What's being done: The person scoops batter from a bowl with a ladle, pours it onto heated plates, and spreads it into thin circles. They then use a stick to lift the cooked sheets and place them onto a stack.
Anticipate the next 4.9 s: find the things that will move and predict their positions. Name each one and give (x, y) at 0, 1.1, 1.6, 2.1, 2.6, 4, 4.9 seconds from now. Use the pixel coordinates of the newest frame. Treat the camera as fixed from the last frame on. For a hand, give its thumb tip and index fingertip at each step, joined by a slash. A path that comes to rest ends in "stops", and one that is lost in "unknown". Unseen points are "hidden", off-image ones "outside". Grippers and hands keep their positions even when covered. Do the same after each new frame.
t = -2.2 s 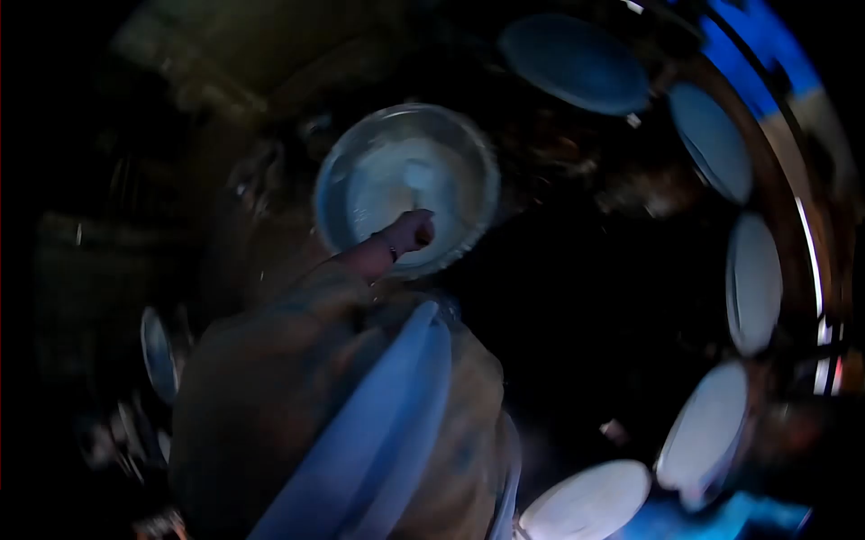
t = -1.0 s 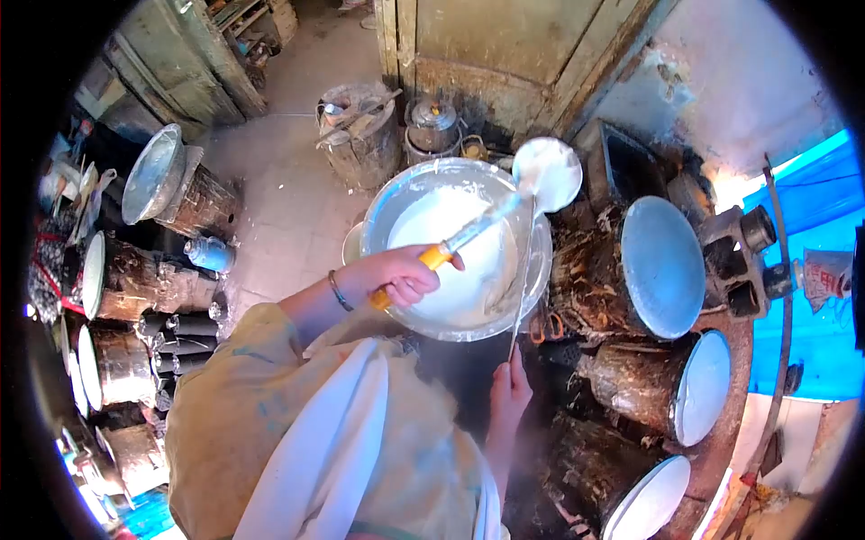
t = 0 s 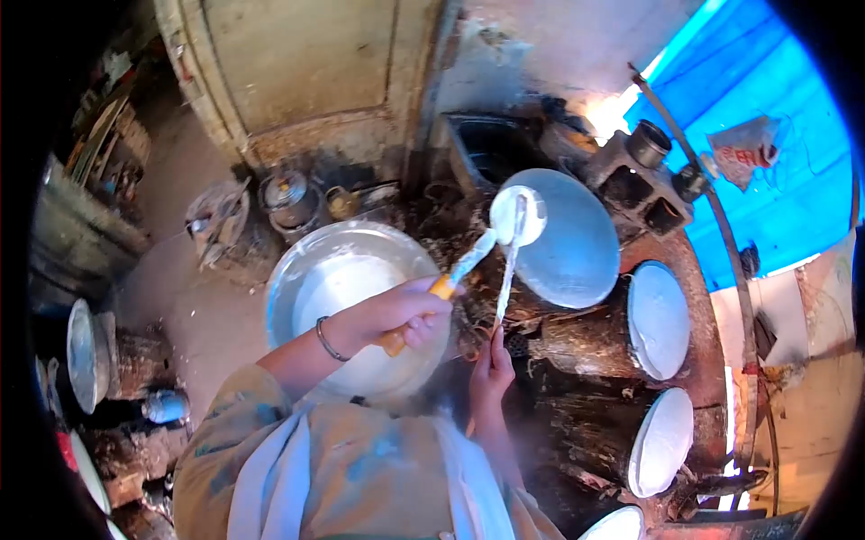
metal ladle with yellow handle: (469, 259) (583, 205) (533, 196) (498, 222) (468, 210) (480, 227) (392, 276)
long flat wooden stick: (504, 297) (592, 306) (564, 264) (570, 253) (600, 244) (563, 259) (495, 251)
left hand: (445, 310)/(463, 294) (556, 228)/(565, 213) (520, 239)/(515, 215) (489, 296)/(478, 263) (478, 277)/(468, 252) (493, 295)/(484, 262) (398, 342)/(402, 307)
right hand: (486, 345)/(499, 326) (596, 300)/(594, 292) (567, 255)/(567, 250) (588, 265)/(584, 263) (605, 254)/(601, 253) (599, 283)/(591, 279) (486, 256)/(480, 259)

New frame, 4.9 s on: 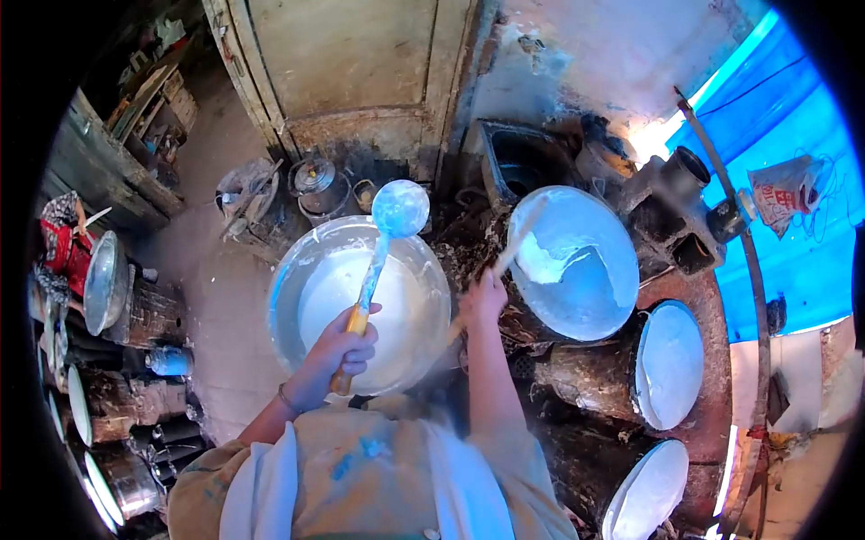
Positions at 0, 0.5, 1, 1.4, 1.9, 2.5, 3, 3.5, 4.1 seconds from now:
metal ladle with yellow handle: (372, 277) (361, 282) (405, 287) (422, 298) (455, 309) (463, 305) (558, 275) (528, 295) (430, 228)
long flat wooden stick: (500, 267) (503, 323) (560, 362) (586, 371) (549, 331) (598, 337) (568, 331) (525, 322) (563, 291)
left hand: (365, 344)/(379, 310) (347, 342)/(367, 312) (382, 346)/(401, 324) (406, 349)/(423, 322) (436, 357)/(451, 337) (439, 366)/(463, 335) (527, 322)/(545, 301) (540, 337)/(535, 337) (415, 259)/(432, 261)
right hand: (489, 271)/(482, 273) (499, 324)/(490, 333) (551, 371)/(540, 381) (579, 376)/(571, 380) (553, 325)/(561, 318) (600, 331)/(593, 326) (570, 349)/(566, 341) (527, 338)/(521, 327) (564, 314)/(568, 302)

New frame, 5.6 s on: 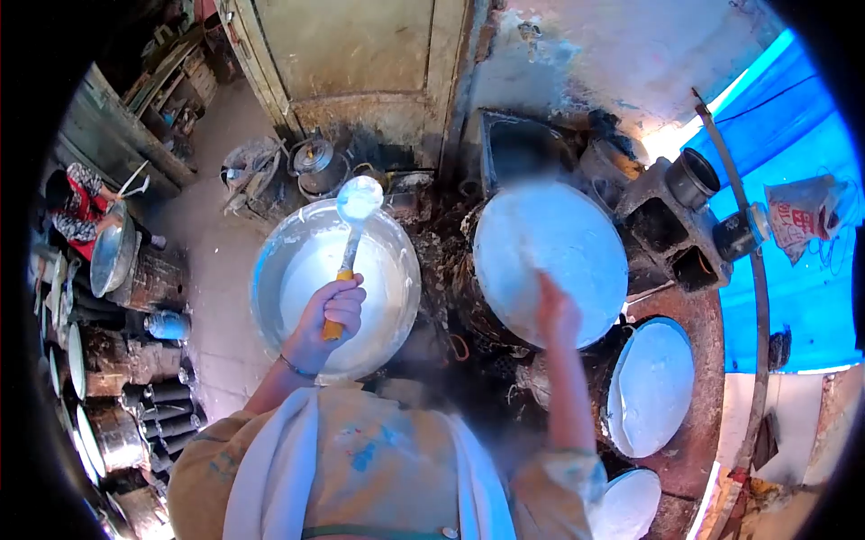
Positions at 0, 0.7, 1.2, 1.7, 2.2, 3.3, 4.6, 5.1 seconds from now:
metal ladle with yellow handle: (350, 252) (335, 243) (538, 383) (597, 457) (577, 466) outside (410, 434) (346, 366)
long flat wooden stick: (543, 286) (515, 357) outside outside outside outside (400, 537) (379, 517)
thin round white cooked sheet: (627, 505) (627, 505) (627, 505) (613, 524) outside outside hidden hidden
left hand: (348, 281)/(353, 276) (325, 258)/(331, 255) (497, 405)/(513, 406) (559, 474)/(567, 477) (534, 483)/(541, 483) outside (389, 455)/(386, 447) (320, 393)/(324, 383)
right hand: (548, 291)/(545, 278) (506, 362)/(514, 355) (551, 529)/(544, 524) outside outside outside (367, 537)/(380, 539) (357, 532)/(373, 528)

